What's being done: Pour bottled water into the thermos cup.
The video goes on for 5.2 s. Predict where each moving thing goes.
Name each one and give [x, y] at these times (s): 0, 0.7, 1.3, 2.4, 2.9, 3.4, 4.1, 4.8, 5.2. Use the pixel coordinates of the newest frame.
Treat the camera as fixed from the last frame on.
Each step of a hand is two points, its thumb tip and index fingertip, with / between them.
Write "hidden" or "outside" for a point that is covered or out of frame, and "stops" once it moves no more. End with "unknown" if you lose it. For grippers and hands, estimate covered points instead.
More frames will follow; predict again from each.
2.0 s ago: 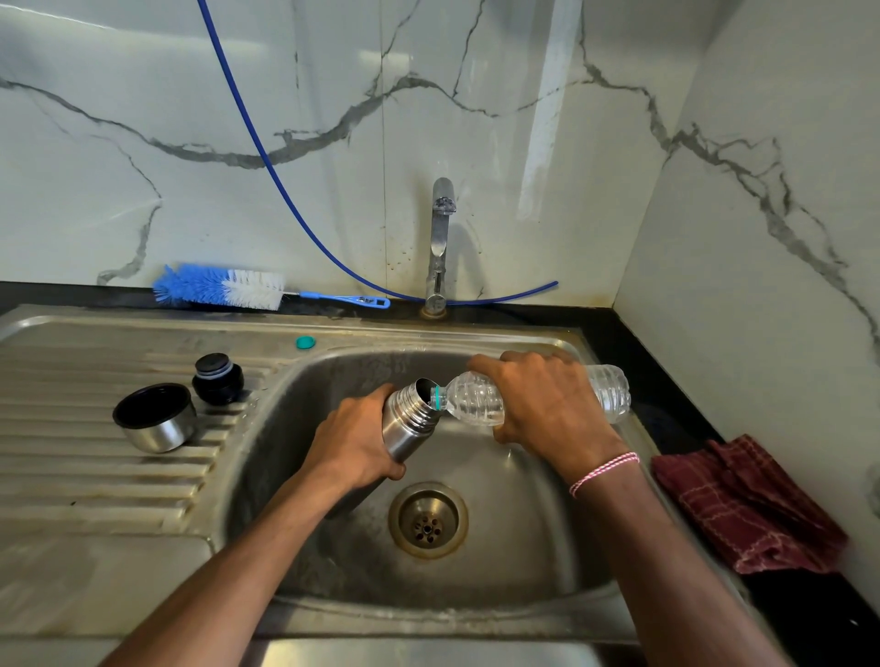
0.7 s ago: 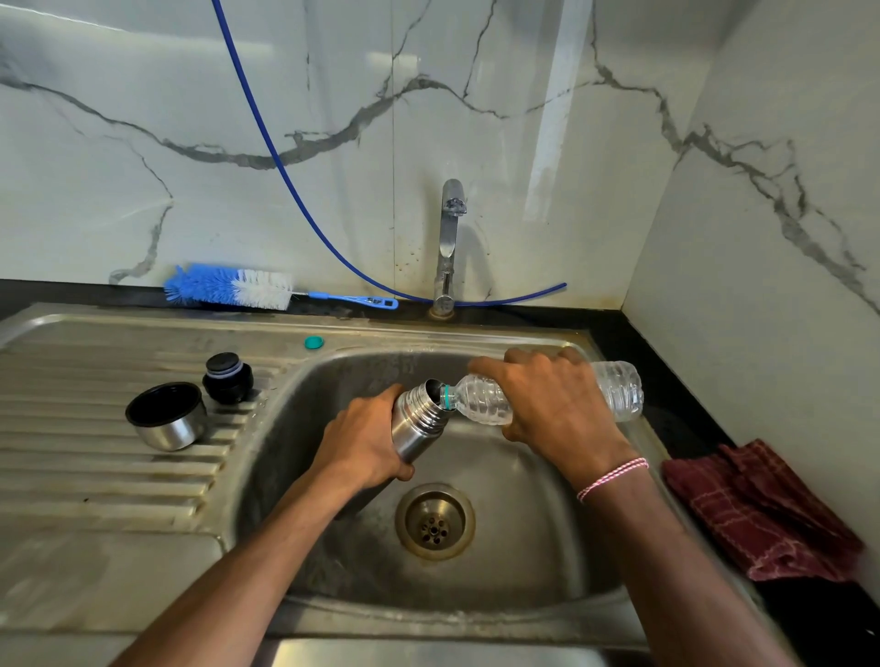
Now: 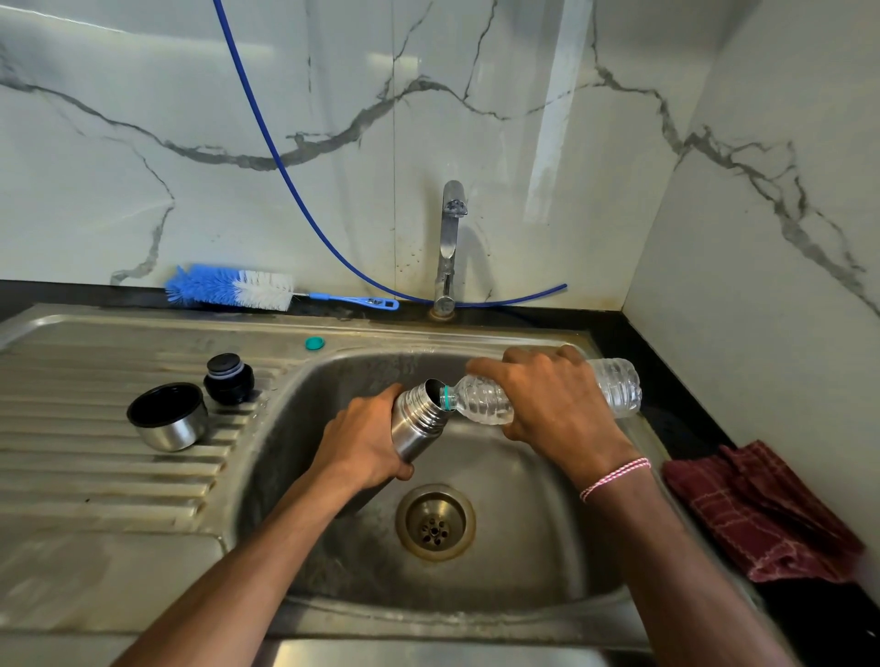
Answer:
stainless steel thermos body: [393, 443] [394, 445] [395, 445] [397, 445] [398, 449] [400, 449] [413, 459] stops
clear plastic water bottle: [545, 392] [543, 389] [542, 380] [536, 361] [531, 355] [523, 343] [514, 311] stops
left hand: [419, 477]/[409, 394] [418, 479]/[408, 395] [419, 475]/[410, 394] [424, 474]/[411, 393] [423, 475]/[414, 395] [425, 475]/[415, 396] [447, 475]/[429, 395] stops
right hand: [494, 412]/[463, 344] [496, 408]/[463, 346] [498, 404]/[460, 347] [507, 410]/[464, 351] [504, 411]/[457, 349] [490, 419]/[450, 357] [473, 387]/[432, 339] [479, 400]/[445, 345] [482, 410]/[445, 351]

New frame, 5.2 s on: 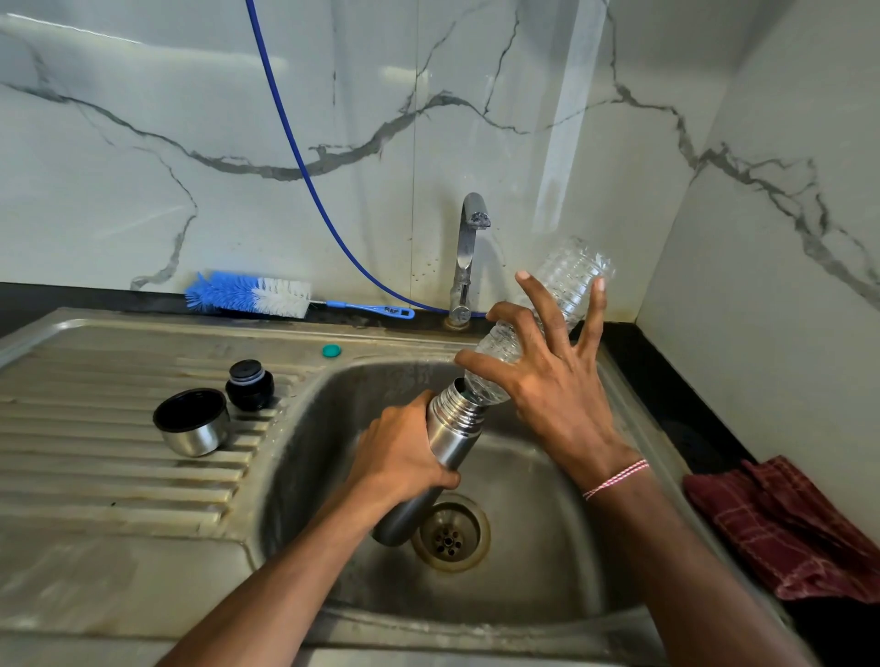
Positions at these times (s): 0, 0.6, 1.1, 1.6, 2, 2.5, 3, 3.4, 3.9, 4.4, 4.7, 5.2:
stainless steel thermos body: [430, 465] [425, 452] [411, 430] [390, 428] [290, 406] [106, 422] [73, 410] [80, 399] stops
clear plastic water bottle: [539, 323] [544, 367] [490, 416] [475, 411] [463, 426] [443, 450] [437, 456] [440, 453] [443, 447] [448, 445] [453, 442] [450, 457]
teal bottle cap: [331, 351] [331, 351] [331, 351] [331, 351] [331, 351] [331, 351] [331, 351] [331, 351] [346, 352] [362, 354] [373, 355] [401, 371]
left hand: [465, 478]/[445, 402] [459, 463]/[433, 398] [458, 425]/[408, 380] [443, 410]/[370, 365] [344, 367]/[249, 311] [175, 370]/[63, 315] [140, 361]/[31, 321] [73, 344]/outside [325, 364]/[339, 358] [336, 350]/[341, 352] [377, 360]/[377, 350] [395, 366]/[405, 371]
right hand: [503, 420]/[466, 361] [522, 400]/[500, 328] [445, 417]/[480, 347] [434, 409]/[471, 339] [417, 427]/[452, 352] [397, 456]/[423, 371] [395, 462]/[418, 378] [397, 457]/[421, 378] [400, 450]/[423, 381] [407, 439]/[431, 375] [410, 433]/[441, 372] [405, 453]/[427, 392]

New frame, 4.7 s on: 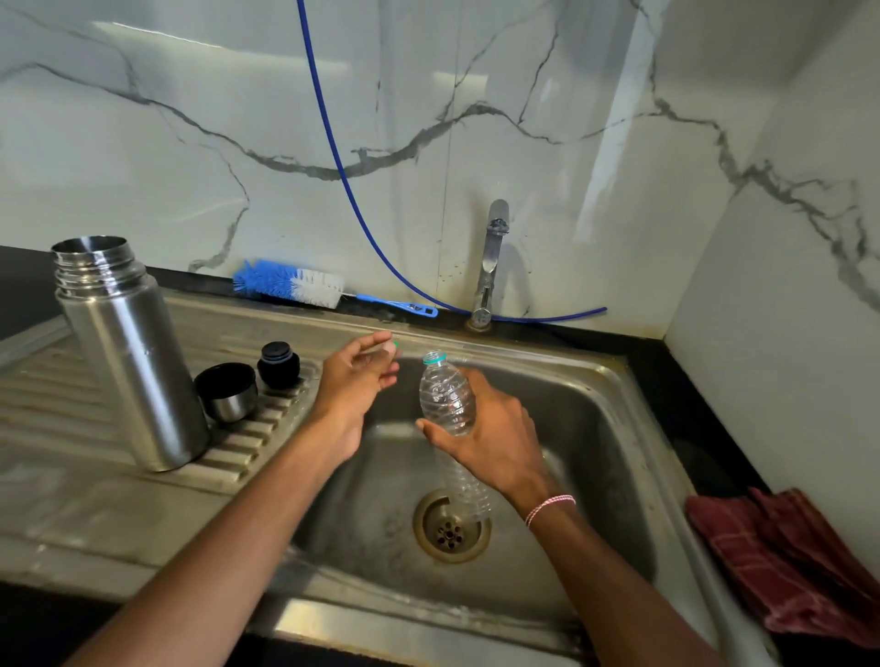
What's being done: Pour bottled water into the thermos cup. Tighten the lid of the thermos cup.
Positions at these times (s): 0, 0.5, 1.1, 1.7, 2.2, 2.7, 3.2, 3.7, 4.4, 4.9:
clear plastic water bottle: [455, 436] [450, 449] [461, 442] [460, 446] [448, 458] [450, 455] [433, 382] [354, 309] [344, 286] [342, 282]
teal bottle cap: [389, 347] [413, 364] [426, 365] [424, 369] [421, 367] [419, 372] [388, 334] [336, 250] [340, 225] [341, 224]
left hand: [392, 352]/[393, 342] [408, 358]/[417, 364] [419, 374]/[424, 359] [419, 368]/[430, 359] [413, 370]/[427, 359] [431, 368]/[434, 368] [414, 362]/[412, 365] [371, 311]/[329, 281] [359, 289]/[323, 262] [355, 290]/[320, 245]
right hand: [414, 422]/[451, 369] [408, 441]/[436, 386] [416, 436]/[446, 385] [414, 439]/[442, 389] [412, 443]/[421, 407] [407, 442]/[443, 400] [422, 422]/[454, 383] [429, 412]/[450, 372] [424, 419]/[434, 389] [427, 421]/[432, 395]

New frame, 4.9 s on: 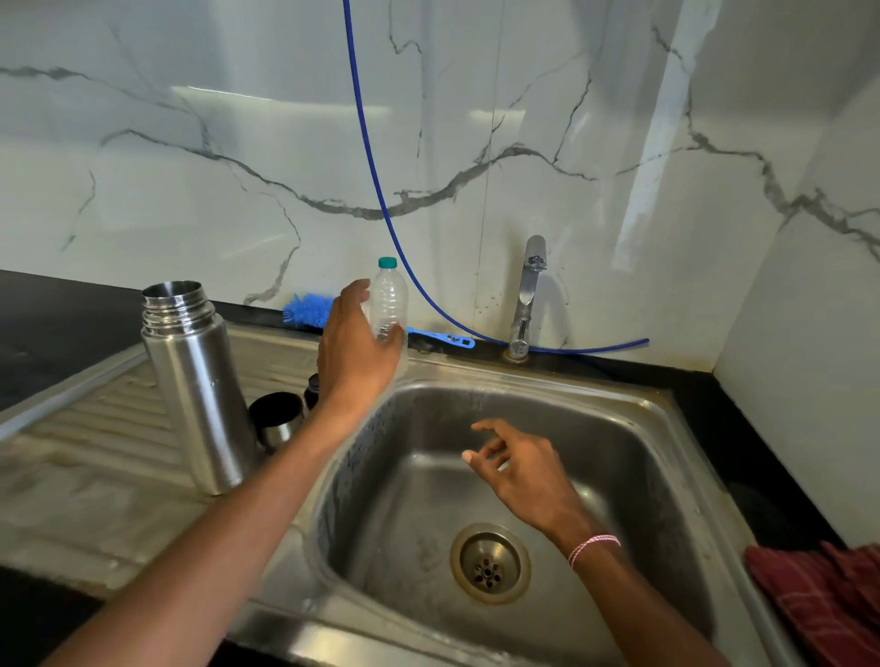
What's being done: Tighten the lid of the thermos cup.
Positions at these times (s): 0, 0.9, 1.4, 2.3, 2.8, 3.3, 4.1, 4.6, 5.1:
stainless steel thermos body: [201, 393] [197, 402] [365, 408] [466, 464] [475, 457] [473, 470] [484, 477] stops
black thermos stopper: [312, 392] [312, 392] [312, 392] [312, 392] [332, 390] [426, 362] [439, 364] [464, 376] [467, 380]
left hand: [397, 325]/[365, 283] [238, 398]/[181, 383] [399, 418]/[343, 379] [397, 400]/[398, 395] [345, 404]/[345, 373] [414, 356]/[423, 351] [433, 363]/[431, 353] [463, 386]/[455, 364] [464, 388]/[459, 363]
right hand: [466, 453]/[471, 427] [467, 460]/[469, 466] [444, 463]/[450, 432] [431, 487]/[470, 423] [440, 478]/[481, 419] [441, 492]/[477, 432] [455, 497]/[483, 437] stops

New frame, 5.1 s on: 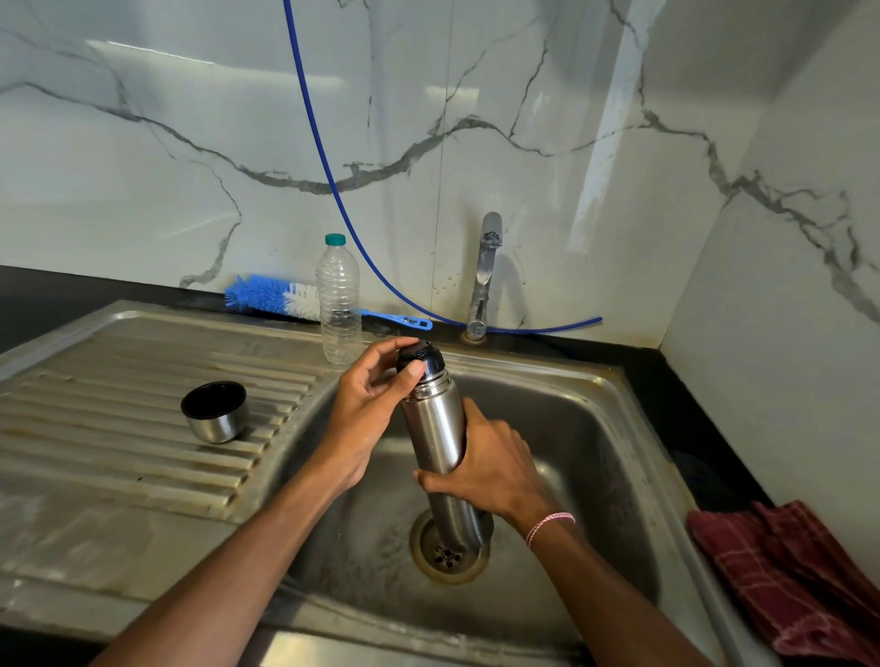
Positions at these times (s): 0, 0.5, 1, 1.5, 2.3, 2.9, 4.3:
stainless steel thermos body: [445, 459] [444, 460] [443, 461] [444, 461] [443, 461] [445, 463] [439, 477]
black thermos stopper: [421, 362] [420, 366] [420, 368] [421, 368] [420, 370] [416, 372] [395, 385]
left hand: [419, 370]/[414, 344] [422, 359]/[417, 345] [410, 367]/[408, 348] [402, 364]/[421, 355] [402, 363]/[413, 355] [427, 373]/[424, 354] [433, 379]/[413, 371]
right hand: [413, 478]/[446, 416] [412, 480]/[443, 417] [411, 479]/[443, 414] [411, 481]/[444, 417] [412, 481]/[445, 419] [412, 485]/[442, 420] [414, 503]/[435, 433]

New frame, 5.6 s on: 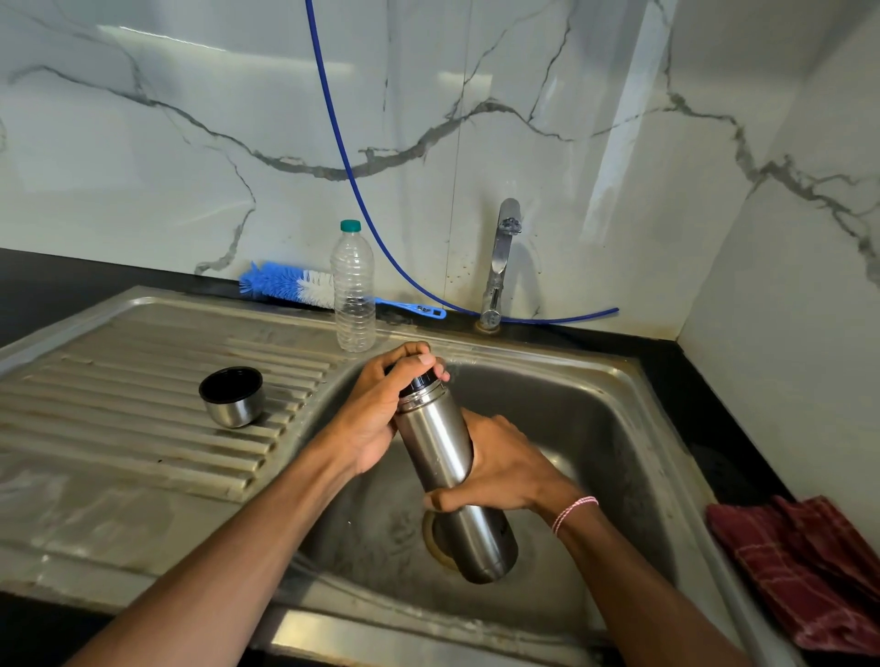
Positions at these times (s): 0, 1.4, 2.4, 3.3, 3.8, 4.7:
steel thermos cup lid: [232, 396] [318, 339] [398, 349] [422, 375] [417, 379] [416, 378]
left hand: [442, 357]/[434, 361] [327, 320]/[294, 325] [396, 348]/[403, 354] [429, 382]/[424, 348] [421, 361]/[426, 350] [425, 365]/[406, 339]
right hand: [428, 502]/[438, 440] [424, 481]/[451, 419] stops

